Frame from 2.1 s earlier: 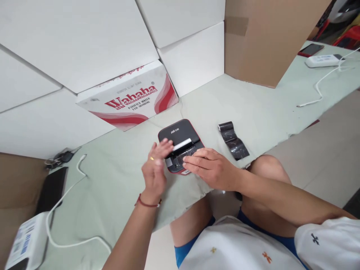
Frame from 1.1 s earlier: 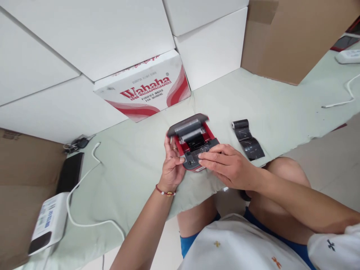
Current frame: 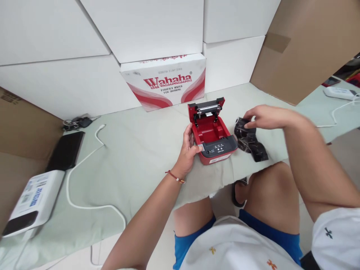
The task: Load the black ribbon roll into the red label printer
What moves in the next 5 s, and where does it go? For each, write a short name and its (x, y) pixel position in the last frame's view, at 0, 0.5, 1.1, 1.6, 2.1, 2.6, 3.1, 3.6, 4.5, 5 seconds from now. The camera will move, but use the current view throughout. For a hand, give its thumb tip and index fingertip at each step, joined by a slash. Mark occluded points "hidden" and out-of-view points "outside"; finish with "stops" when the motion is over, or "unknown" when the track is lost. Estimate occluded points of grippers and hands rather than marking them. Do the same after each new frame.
black ribbon roll: (244, 126) (229, 130) stops
black ribbon roll: (256, 146) (249, 131) (236, 133) (205, 131) (208, 133) (208, 133) hidden hidden hidden (209, 135)
left hand: (202, 146)/(192, 124) (202, 146)/(193, 124) (202, 146)/(191, 123) (202, 145)/(191, 122) (199, 145)/(190, 126) (185, 107)/(195, 104) (195, 145)/(206, 142) (204, 144)/(187, 118) (201, 145)/(192, 122) (201, 144)/(192, 122)
right hand: (244, 125)/(242, 123) (250, 128)/(244, 122) (236, 138)/(225, 135) (206, 131)/(202, 132) (221, 159)/(218, 147) (229, 160)/(222, 149) (228, 162)/(223, 153) (230, 162)/(223, 153) (206, 132)/(203, 132) (211, 132)/(210, 130)

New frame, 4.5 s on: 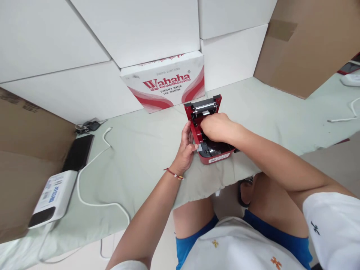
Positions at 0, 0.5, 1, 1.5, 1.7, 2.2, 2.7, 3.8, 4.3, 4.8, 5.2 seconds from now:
black ribbon roll: (230, 128) (230, 128) (230, 128) (230, 128) (235, 130) (225, 135) (208, 131) hidden hidden hidden (211, 133)
black ribbon roll: hidden (207, 132) (262, 122) (258, 127) stops
left hand: (200, 145)/(191, 121) (199, 144)/(192, 122) (199, 144)/(193, 122) (199, 144)/(193, 123) (199, 144)/(193, 123) (199, 142)/(193, 122) (199, 144)/(193, 122) (194, 150)/(202, 146) (199, 145)/(194, 121) (202, 147)/(183, 120) (201, 147)/(187, 120)
right hand: (205, 131)/(203, 132) (211, 131)/(210, 129) (263, 125)/(257, 123) (229, 125)/(224, 124) (234, 131)/(233, 130) (235, 135)/(222, 132) (214, 128)/(208, 127) (229, 160)/(215, 157) (229, 157)/(218, 155) (226, 160)/(218, 156) (218, 128)/(212, 131)

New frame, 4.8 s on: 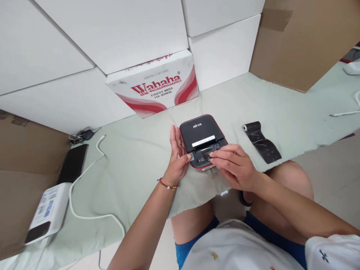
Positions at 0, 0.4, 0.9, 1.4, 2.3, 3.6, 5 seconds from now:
black ribbon roll: hidden (202, 139) (200, 138) (229, 130) hidden (231, 131) (231, 131)
black ribbon roll: (253, 128) (253, 128) (253, 128) (253, 128) (229, 144) (205, 139) (205, 139)
left hand: (194, 154)/(174, 126) (193, 154)/(178, 125) (193, 154)/(182, 126) (192, 153)/(183, 126) (193, 152)/(181, 125) (164, 115)/(171, 104) (194, 153)/(178, 128)
right hand: (220, 166)/(210, 164) (209, 134)/(204, 137) (208, 138)/(203, 136) (234, 125)/(229, 120) (229, 138)/(222, 136) (219, 168)/(210, 162) (224, 176)/(214, 168)

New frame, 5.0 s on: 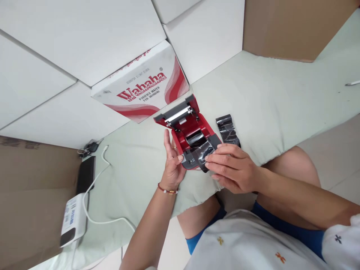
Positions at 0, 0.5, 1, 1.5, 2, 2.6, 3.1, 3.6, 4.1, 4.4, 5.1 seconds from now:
black ribbon roll: (225, 123) (225, 123) (225, 123) (225, 129) (192, 138) (195, 137) (195, 137) (195, 137) (195, 137) (195, 137) (192, 132)
black ribbon roll: (195, 138) (221, 125) (246, 113) (250, 118) stops
left hand: (185, 154)/(167, 129) (183, 155)/(172, 129) (182, 155)/(172, 128) (182, 154)/(172, 129) (183, 155)/(173, 129) (184, 154)/(173, 129) (143, 116)/(158, 107) (186, 153)/(184, 137) (183, 153)/(160, 129) (184, 154)/(167, 128) (184, 153)/(174, 128)

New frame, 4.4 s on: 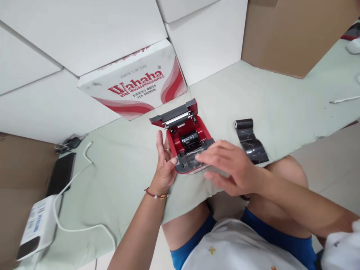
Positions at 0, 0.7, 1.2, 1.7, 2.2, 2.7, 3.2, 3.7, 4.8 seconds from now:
black ribbon roll: (190, 140) (188, 135) (227, 140) stops
black ribbon roll: (244, 125) (244, 125) (244, 125) (260, 153) (190, 143) (191, 140) stops
left hand: (178, 157)/(161, 129) (177, 156)/(169, 129) (177, 156)/(169, 129) (177, 156)/(169, 129) (178, 155)/(170, 129) (179, 154)/(170, 129) (147, 126)/(143, 109) (164, 157)/(176, 141) (179, 157)/(164, 128)
right hand: (205, 169)/(193, 160) (196, 137)/(191, 132) (234, 124)/(230, 118) (257, 159)/(245, 154) (194, 142)/(192, 143) (185, 177)/(180, 163) (212, 165)/(197, 166) (215, 176)/(202, 177) (209, 169)/(196, 164)

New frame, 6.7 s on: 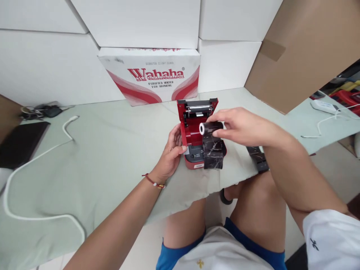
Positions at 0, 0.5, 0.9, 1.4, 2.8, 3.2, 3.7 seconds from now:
black ribbon roll: (211, 128) (198, 138) (200, 137) (200, 137) (200, 137) (198, 137) (232, 143)
left hand: (188, 146)/(183, 124) (188, 146)/(183, 124) (179, 136)/(173, 121) (182, 101)/(187, 102) (190, 148)/(181, 124) stops
right hand: (215, 133)/(206, 126) (203, 137)/(199, 137) (203, 169)/(200, 155) (216, 160)/(207, 155) (209, 133)/(203, 136) (205, 138)/(202, 136) (238, 140)/(233, 136)

